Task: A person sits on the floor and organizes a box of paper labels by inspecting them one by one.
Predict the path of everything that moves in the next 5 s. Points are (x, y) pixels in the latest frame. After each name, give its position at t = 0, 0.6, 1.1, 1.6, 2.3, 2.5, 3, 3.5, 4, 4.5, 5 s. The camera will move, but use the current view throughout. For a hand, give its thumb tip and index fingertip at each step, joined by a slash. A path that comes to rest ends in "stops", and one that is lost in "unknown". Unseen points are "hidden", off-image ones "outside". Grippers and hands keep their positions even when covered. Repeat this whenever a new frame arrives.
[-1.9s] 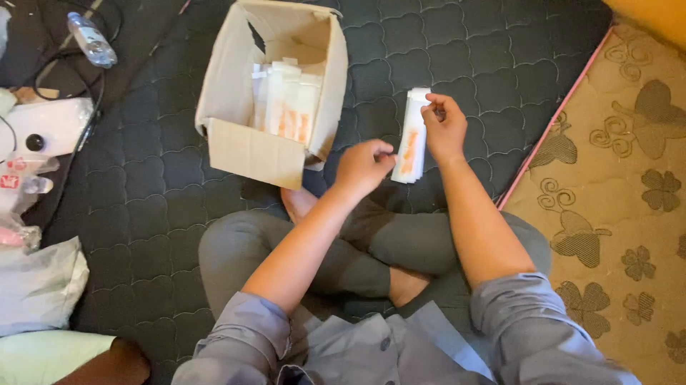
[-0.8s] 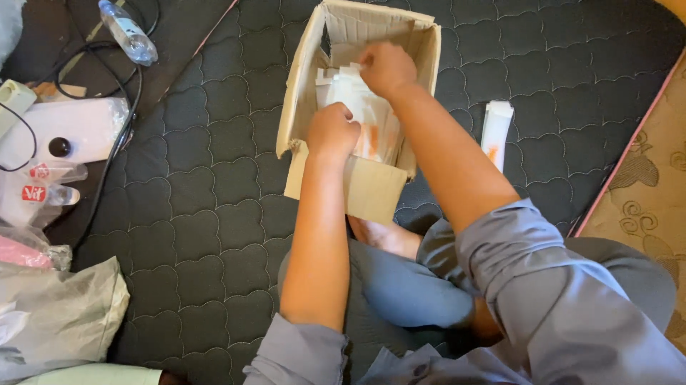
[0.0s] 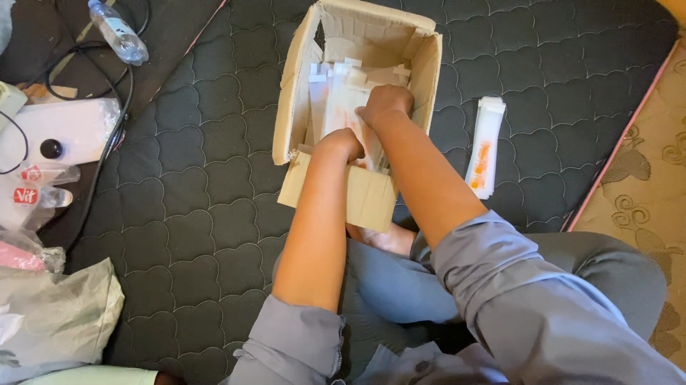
translucent label strip with orange print: hidden (348, 109) (343, 86) (386, 71) (506, 175) (503, 167) (517, 159) (523, 157) (527, 159) (538, 160) (546, 153)
left hand: (363, 164)/(349, 154) (367, 158)/(351, 151) (364, 118)/(354, 110) (382, 102)/(359, 93) (500, 196)/(493, 190) (499, 188)/(492, 182) (524, 159)/(501, 152) (537, 126)/(526, 126) (513, 174)/(501, 171) (509, 207)/(502, 199) (511, 204)/(510, 192)
right hand: (360, 110)/(383, 106) (367, 107)/(377, 105) (360, 72)/(358, 69) (395, 61)/(397, 56) (522, 148)/(526, 139) (530, 135)/(526, 125) (539, 129)/(534, 121) (534, 134)/(532, 126) (563, 123)/(559, 118) (575, 122)/(573, 118) (578, 132)/(577, 117)

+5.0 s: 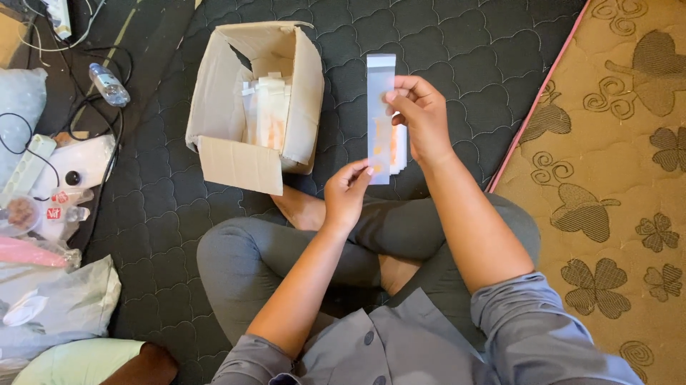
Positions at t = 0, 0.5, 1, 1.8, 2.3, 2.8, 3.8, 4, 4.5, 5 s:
translucent label strip with orange print: (379, 120) (359, 85) (360, 101) (376, 136) (375, 134) (363, 105) (351, 91) (339, 90) (343, 98) (352, 97)
left hand: (369, 170)/(370, 160) (358, 141)/(355, 128) (361, 148)/(357, 136) (365, 180)/(364, 171) (368, 181)/(365, 175) (323, 143)/(322, 135) (371, 102)/(364, 99) (358, 100)/(353, 98) (292, 110)/(287, 106) (297, 119)/(292, 113)
right hand: (389, 97)/(389, 84) (368, 130)/(364, 94) (375, 131)/(367, 95) (390, 110)/(389, 90) (391, 102)/(392, 93) (407, 92)/(412, 88) (383, 105)/(388, 104) (384, 104)/(390, 104) (392, 104)/(397, 101) (380, 114)/(380, 103)

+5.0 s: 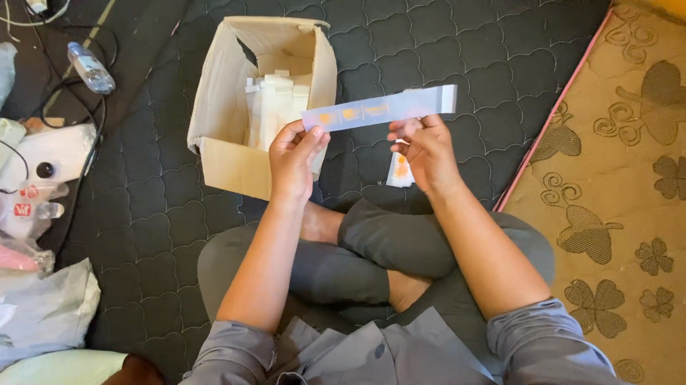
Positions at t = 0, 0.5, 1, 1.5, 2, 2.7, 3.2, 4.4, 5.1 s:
translucent label strip with orange print: (379, 109) (402, 132) (357, 116) (355, 117) (362, 121) (378, 118) (404, 140) (347, 128) (362, 120)
left hand: (319, 129)/(313, 121) (352, 144)/(347, 135) (304, 126)/(299, 119) (303, 126)/(301, 120) (289, 129)/(300, 121) (319, 135)/(312, 130) (354, 152)/(353, 146) (346, 149)/(340, 133) (310, 127)/(310, 128)
right hand: (408, 129)/(407, 117) (371, 146)/(372, 144) (412, 119)/(417, 115) (414, 117)/(420, 111) (432, 119)/(425, 111) (405, 132)/(408, 109) (363, 155)/(371, 142) (388, 137)/(393, 129) (399, 129)/(408, 121)

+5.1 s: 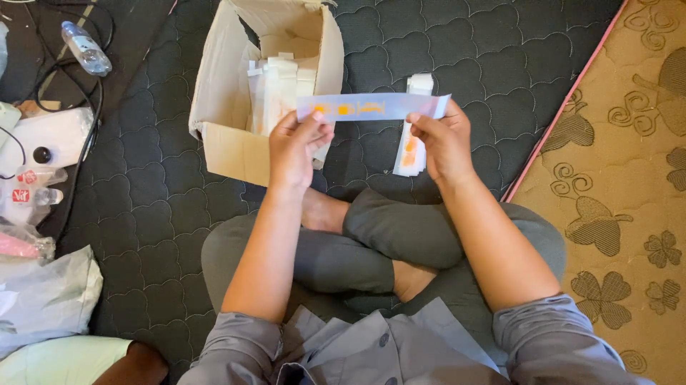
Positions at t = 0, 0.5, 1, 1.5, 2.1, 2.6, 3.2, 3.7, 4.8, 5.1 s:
translucent label strip with orange print: (373, 107) (382, 103) (431, 103) (415, 116) (416, 123) (435, 123) (424, 83) (421, 95) (413, 127) (408, 124)
left hand: (319, 114)/(318, 115) (321, 114)/(320, 113) (395, 170)/(394, 165) (410, 177)/(409, 165) (412, 118)/(406, 116) (420, 182)/(417, 174) (408, 153)/(406, 145) (411, 162)/(408, 155) (398, 168)/(394, 159) (394, 165)/(390, 158)
right hand: (410, 117)/(420, 108) (421, 109)/(429, 100) (461, 81)/(474, 67) (430, 93)/(443, 89) (426, 102)/(428, 95) (454, 93)/(458, 88) (426, 142)/(431, 88) (434, 136)/(435, 91) (426, 111)/(427, 100) (423, 112)/(426, 98)

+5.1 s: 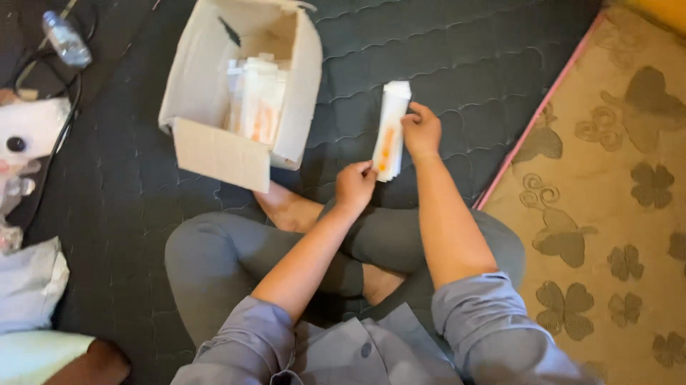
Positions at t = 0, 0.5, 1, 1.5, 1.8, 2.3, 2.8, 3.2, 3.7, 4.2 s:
translucent label strip with orange print: hidden hidden hidden hidden hidden (261, 93) (251, 77) (227, 41) (362, 145) (379, 124)
left hand: (374, 169)/(371, 162) (322, 150)/(322, 141) (226, 77)/(226, 78) (252, 112)/(255, 113) (262, 121)/(262, 119) (257, 121)/(262, 120) (241, 86)/(248, 82) (225, 63)/(233, 53) (358, 156)/(355, 147) (372, 104)/(374, 103)
right hand: (405, 118)/(409, 105) (374, 100)/(374, 79) (207, 50)/(196, 42) (290, 84)/(288, 89) (288, 97)/(285, 103) (288, 98)/(289, 104) (257, 57)/(266, 66) (229, 20)/(235, 26) (377, 128)/(376, 129) (393, 120)/(390, 118)

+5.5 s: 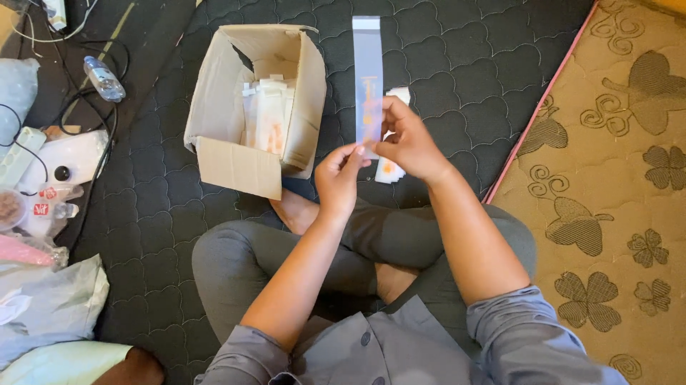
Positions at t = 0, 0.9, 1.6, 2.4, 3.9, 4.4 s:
translucent label strip with orange print: (369, 88) (387, 135) (385, 132) (390, 139) (366, 103) (355, 102)
left hand: (361, 148)/(362, 144) (375, 191)/(374, 183) (380, 192)/(372, 192) (389, 198)/(375, 190) (311, 116)/(309, 109) (362, 103)/(360, 89)
right hand: (372, 145)/(365, 109) (396, 110)/(397, 105) (393, 105)/(396, 89) (392, 109)/(390, 89) (410, 96)/(420, 89) (400, 104)/(407, 96)

